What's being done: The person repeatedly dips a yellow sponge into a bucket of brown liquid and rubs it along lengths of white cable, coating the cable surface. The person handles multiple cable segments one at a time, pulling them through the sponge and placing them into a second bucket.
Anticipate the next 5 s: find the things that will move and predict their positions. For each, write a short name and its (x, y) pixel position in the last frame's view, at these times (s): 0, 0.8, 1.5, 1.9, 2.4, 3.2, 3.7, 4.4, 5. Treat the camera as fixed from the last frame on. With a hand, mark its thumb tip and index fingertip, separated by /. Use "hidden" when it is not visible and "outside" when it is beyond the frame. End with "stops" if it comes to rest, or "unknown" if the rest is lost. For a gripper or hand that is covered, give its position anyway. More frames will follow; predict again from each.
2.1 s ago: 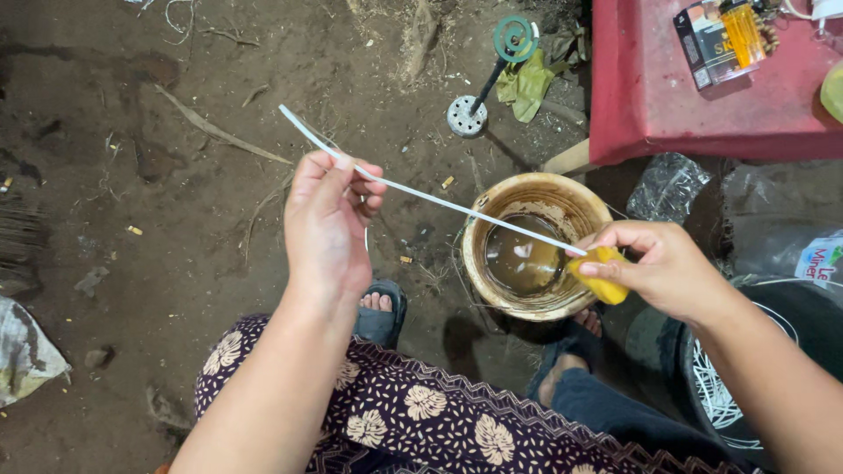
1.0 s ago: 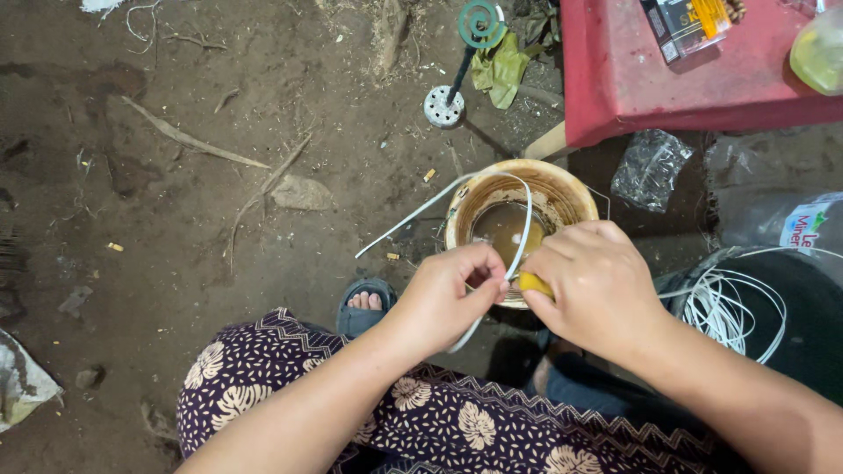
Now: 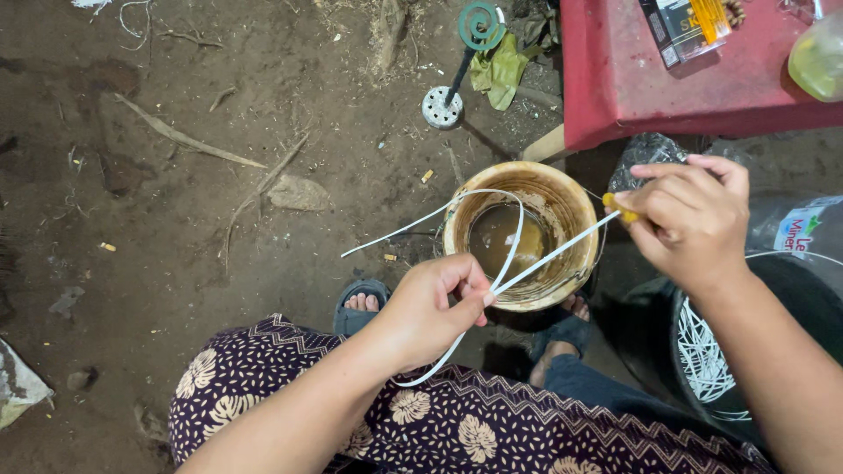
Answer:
yellow sponge: (622, 208) (607, 300) (565, 292) (542, 288) (577, 257) (683, 192) (729, 172) (558, 281) (567, 261)
length of white cable: (503, 270) (499, 267) (496, 252) (516, 286) (528, 274) (560, 230) (554, 234) (521, 261) (568, 195)
left hand: (493, 299)/(485, 303) (499, 288)/(494, 293) (495, 259)/(490, 264) (508, 299)/(503, 319) (488, 291)/(476, 319) (467, 303)/(495, 293) (487, 302)/(504, 302) (488, 305)/(522, 292) (506, 295)/(508, 286)
right hand: (628, 206)/(627, 209) (588, 318)/(611, 275) (515, 325)/(493, 312) (539, 295)/(531, 275) (571, 260)/(572, 250) (676, 183)/(681, 145) (745, 170)/(757, 118) (553, 309)/(549, 240) (560, 247)/(551, 226)

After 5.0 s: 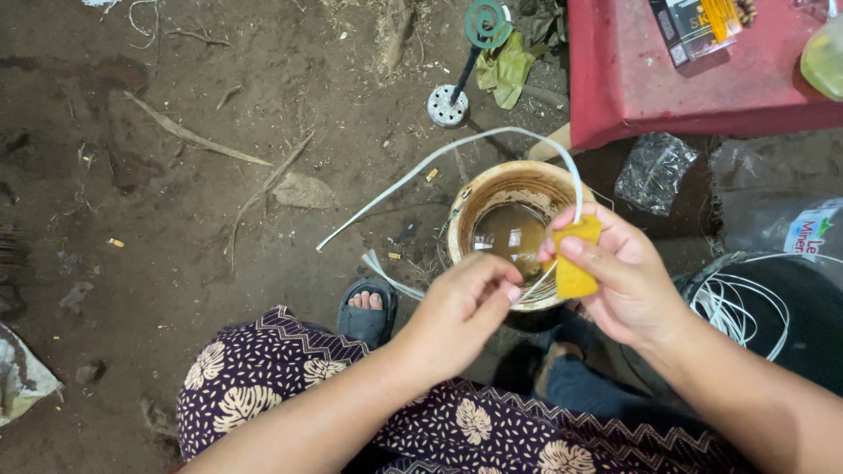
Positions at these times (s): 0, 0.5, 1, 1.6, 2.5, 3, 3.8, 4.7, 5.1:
yellow sponge: (576, 258) (596, 258) (538, 304) (566, 278) (692, 224) (640, 223) (579, 243) (699, 213) (630, 285)
length of white cable: (577, 191) (578, 196) (494, 219) (457, 227) (366, 200) (475, 238) (528, 265) (488, 170) (488, 47)
left hand: (514, 291)/(515, 282) (444, 251)/(444, 217) (502, 266)/(519, 252) (418, 205)/(428, 209) (337, 182)/(349, 187) (459, 249)/(472, 268) (480, 285)/(460, 307) (320, 196)/(329, 226) (430, 240)/(442, 262)
right hand: (569, 243)/(559, 223) (589, 246)/(572, 229) (517, 295)/(504, 291) (541, 283)/(545, 274) (681, 233)/(688, 225) (628, 250)/(644, 191) (587, 243)/(579, 239) (685, 203)/(689, 199) (612, 284)/(597, 275)

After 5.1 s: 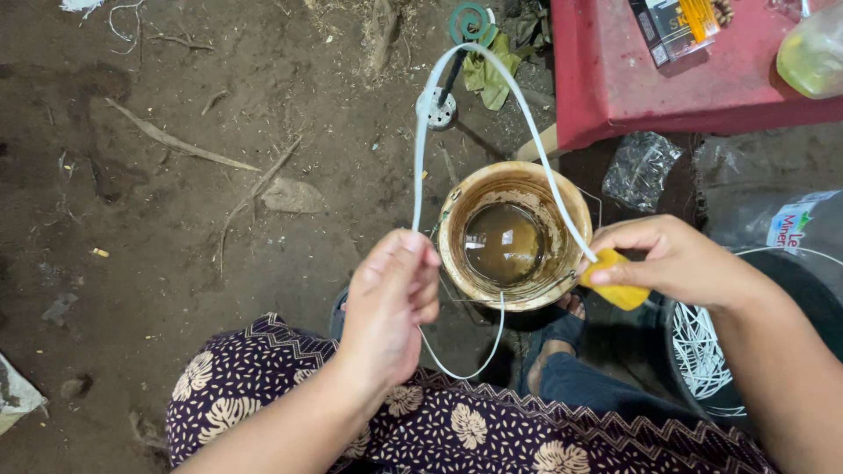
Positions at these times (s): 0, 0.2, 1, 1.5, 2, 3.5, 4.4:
yellow sponge: (615, 279) (599, 301) (566, 316) (602, 304) (559, 311) (687, 203) hidden
length of white cable: (468, 47) (442, 63) (275, 92) (205, 128) (500, 150) (291, 171) (368, 129)
left hand: (415, 240)/(428, 262) (482, 285)/(487, 275) (409, 226)/(419, 237) (260, 166)/(278, 178) (488, 287)/(488, 279) (424, 247)/(418, 266) (445, 237)/(444, 251)
right hand: (597, 278)/(582, 270) (579, 307)/(563, 296) (540, 318)/(557, 313) (577, 306)/(583, 307) (537, 324)/(560, 313) (668, 193)/(685, 192) (491, 234)/(499, 214)

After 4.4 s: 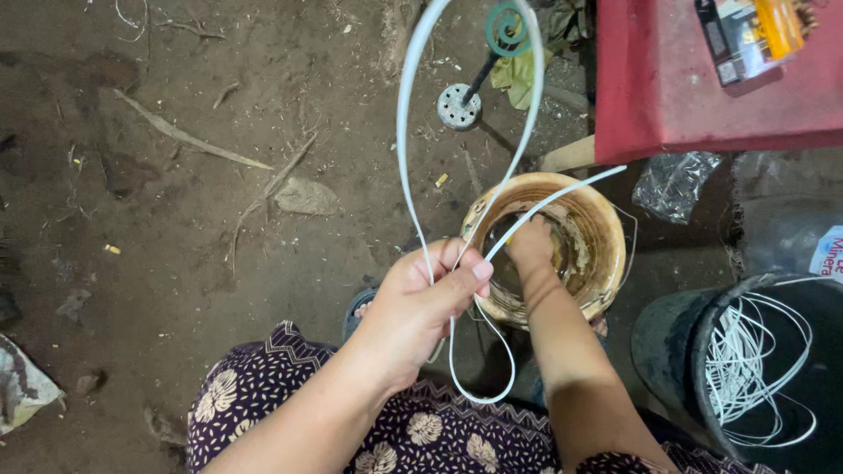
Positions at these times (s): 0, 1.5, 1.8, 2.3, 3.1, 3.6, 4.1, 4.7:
yellow sponge: hidden (591, 201) (597, 228) (562, 295) (627, 252) (682, 212) (583, 277) (630, 233)
length of white cable: (403, 145) (480, 173) (486, 174) (527, 197) (468, 177) (465, 166) (460, 173) (486, 163)
left hand: (483, 268)/(481, 283) (522, 282)/(511, 311) (534, 295)/(523, 323) (543, 300)/(547, 318) (537, 311)/(522, 334) (539, 304)/(522, 327) (530, 299)/(524, 320) (531, 307)/(525, 329)
right hand: (511, 236)/(521, 215) (575, 215)/(586, 188) (589, 247)/(598, 191) (573, 325)/(567, 247) (629, 241)/(639, 230) (690, 202)/(698, 191) (612, 275)/(580, 250) (630, 223)/(632, 207)

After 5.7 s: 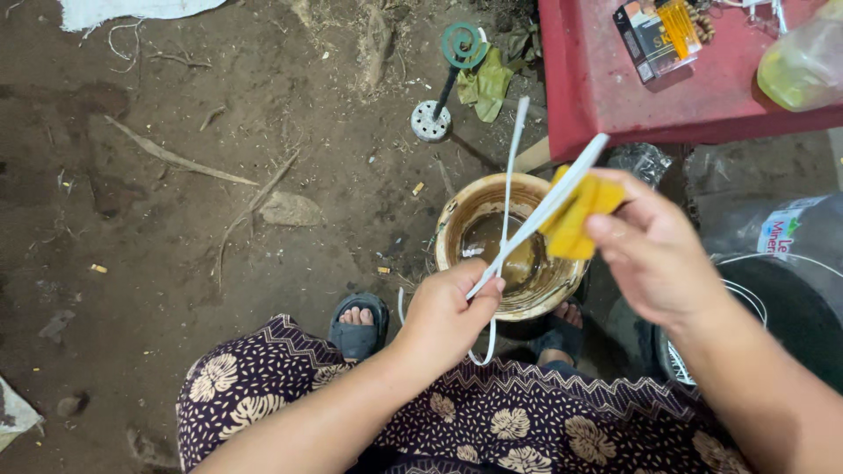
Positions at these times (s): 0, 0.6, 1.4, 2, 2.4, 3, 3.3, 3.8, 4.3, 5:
yellow sponge: (580, 212) (545, 222) (634, 204) (596, 286) (539, 333) (581, 286) (627, 257) (675, 229) (727, 234) (493, 305)
length of white cable: (547, 208) (616, 253) (584, 226) (556, 146) (490, 228) (430, 227) (373, 197) (312, 177) (120, 200) (308, 137)
left hand: (498, 288)/(495, 291) (503, 285)/(490, 290) (528, 332)/(524, 328) (491, 267)/(491, 267) (513, 280)/(517, 281) (410, 215)/(417, 224) (326, 184)/(333, 198) (220, 159)/(240, 168) outside/(23, 225) (362, 201)/(407, 239)
right hand: (600, 217)/(588, 177) (546, 243)/(559, 190) (644, 190)/(630, 178) (577, 282)/(562, 266) (520, 330)/(500, 313) (578, 287)/(567, 278) (623, 260)/(617, 254) (676, 233)/(667, 220) (717, 234)/(716, 223) (489, 342)/(487, 255)

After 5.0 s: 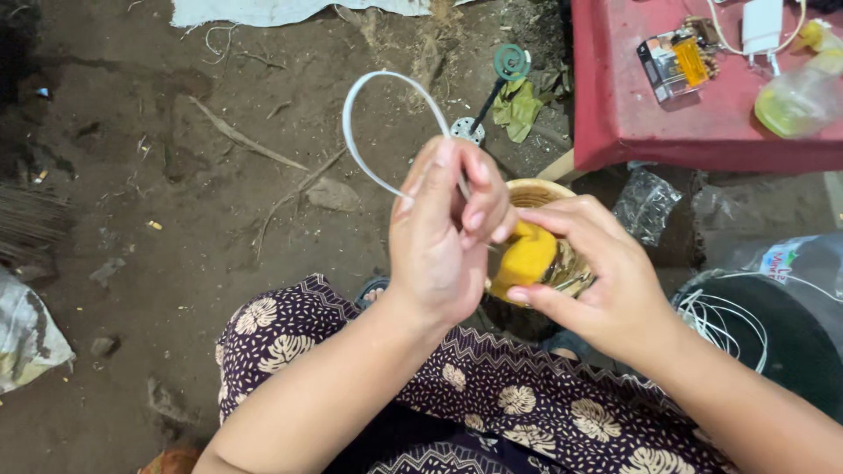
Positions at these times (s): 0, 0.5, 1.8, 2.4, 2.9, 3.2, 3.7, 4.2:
yellow sponge: (524, 261) (552, 273) (699, 173) (677, 190) (694, 238) (536, 284) (537, 297) (538, 294)
length of white cable: (415, 86) (535, 151) (603, 252) (583, 254) (532, 245) (551, 214) (526, 195) (457, 212)
left hand: (443, 144)/(473, 179) (522, 211)/(537, 179) (542, 311)/(533, 333) (523, 312)/(515, 334) (512, 293)/(514, 316) (517, 283)/(524, 293) (508, 263)/(520, 240) (461, 218)/(474, 223)
right hand: (516, 293)/(524, 216) (538, 276)/(535, 256) (721, 157)/(715, 156) (693, 167)/(674, 171) (705, 220)/(681, 212) (547, 285)/(522, 248) (528, 281)/(515, 286) (522, 284)/(510, 296)

